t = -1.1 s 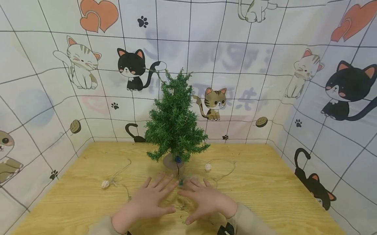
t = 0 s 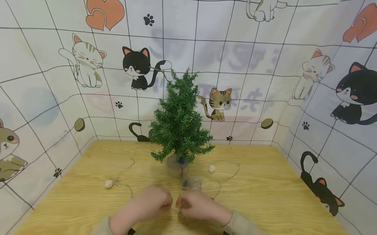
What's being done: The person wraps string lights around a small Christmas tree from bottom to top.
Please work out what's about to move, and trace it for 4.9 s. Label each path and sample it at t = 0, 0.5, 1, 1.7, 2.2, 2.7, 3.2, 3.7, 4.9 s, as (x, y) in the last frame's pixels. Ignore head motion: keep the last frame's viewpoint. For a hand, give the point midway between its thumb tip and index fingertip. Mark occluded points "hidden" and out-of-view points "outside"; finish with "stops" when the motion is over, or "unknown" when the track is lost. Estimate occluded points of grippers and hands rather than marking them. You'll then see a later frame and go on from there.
string lights with white woven balls: (176, 208) (168, 192) (159, 182) (164, 185) (155, 199) (159, 203) (177, 199) (171, 193) (112, 133)
left hand: (170, 209) (158, 191) (136, 175) (118, 175) (120, 188) (130, 190) (179, 192) (169, 199) unknown
right hand: (183, 211) (179, 208) (186, 203) (190, 194) (191, 195) (190, 193) (182, 200) (176, 196) (174, 188)

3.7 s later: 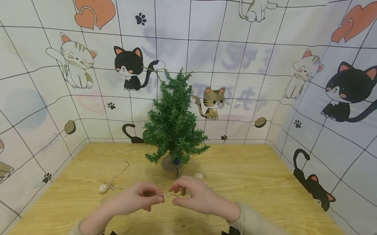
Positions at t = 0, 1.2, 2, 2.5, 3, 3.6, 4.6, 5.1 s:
string lights with white woven balls: (167, 195) (104, 135) (113, 106) (138, 114) (160, 124) (169, 107) (172, 104) (163, 85)
right hand: (172, 197) (170, 190) (186, 135) (200, 130) (211, 139) (211, 137) (206, 131) (203, 126)

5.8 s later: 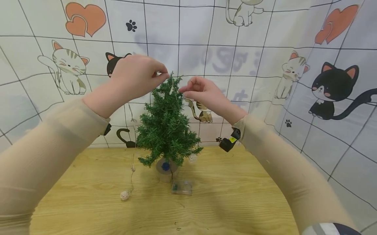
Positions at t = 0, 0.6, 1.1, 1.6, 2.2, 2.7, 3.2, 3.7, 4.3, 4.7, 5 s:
string lights with white woven balls: (170, 78) (172, 74) (157, 80) (148, 76) (164, 57) (160, 67) (148, 90) (141, 103) (133, 112) (122, 113) (116, 116)
left hand: (169, 76) (169, 76) (147, 89) (103, 82) (123, 49) (127, 60) (117, 86) (103, 97) (77, 100) (67, 98) (61, 93)
right hand: (188, 92) (188, 78) (190, 78) (196, 75) (195, 76) (197, 87) (193, 105) (187, 114) (190, 118) (191, 115) (193, 102)

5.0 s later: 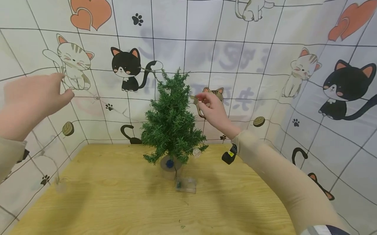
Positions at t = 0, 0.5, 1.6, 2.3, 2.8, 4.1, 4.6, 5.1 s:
string lights with white woven balls: (121, 112) (111, 116) (126, 106) (143, 124) (153, 116) (179, 127) (184, 131) (182, 130)
left hand: (66, 88) (74, 98) (108, 104) (127, 123) (129, 121) (172, 125) (183, 124) (184, 116)
right hand: (199, 99) (160, 110) (144, 134) (166, 147) (178, 127) (196, 128) (181, 111) (179, 119)

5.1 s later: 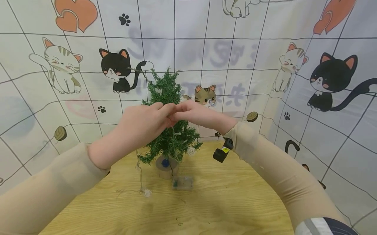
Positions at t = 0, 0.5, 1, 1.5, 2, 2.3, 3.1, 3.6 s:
string lights with white woven balls: (173, 129) (170, 110) (170, 113) (169, 112) (167, 106) (165, 99) (171, 75) hidden
left hand: (174, 115) (170, 126) (160, 148) (130, 146) (99, 131) (90, 116) (94, 42) unknown
right hand: (170, 118) (175, 109) (183, 99) (192, 96) (197, 94) (198, 99) (195, 93) unknown

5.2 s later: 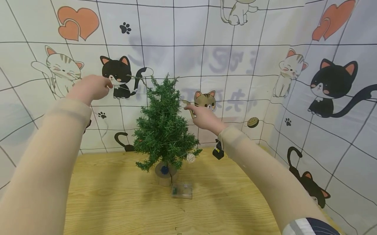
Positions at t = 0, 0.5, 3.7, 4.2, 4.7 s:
string lights with white woven balls: (141, 98) (141, 107) hidden hidden (139, 110)
left hand: (109, 86) (97, 98) unknown
right hand: (192, 113) (187, 119) (137, 99) (138, 99) (150, 129)

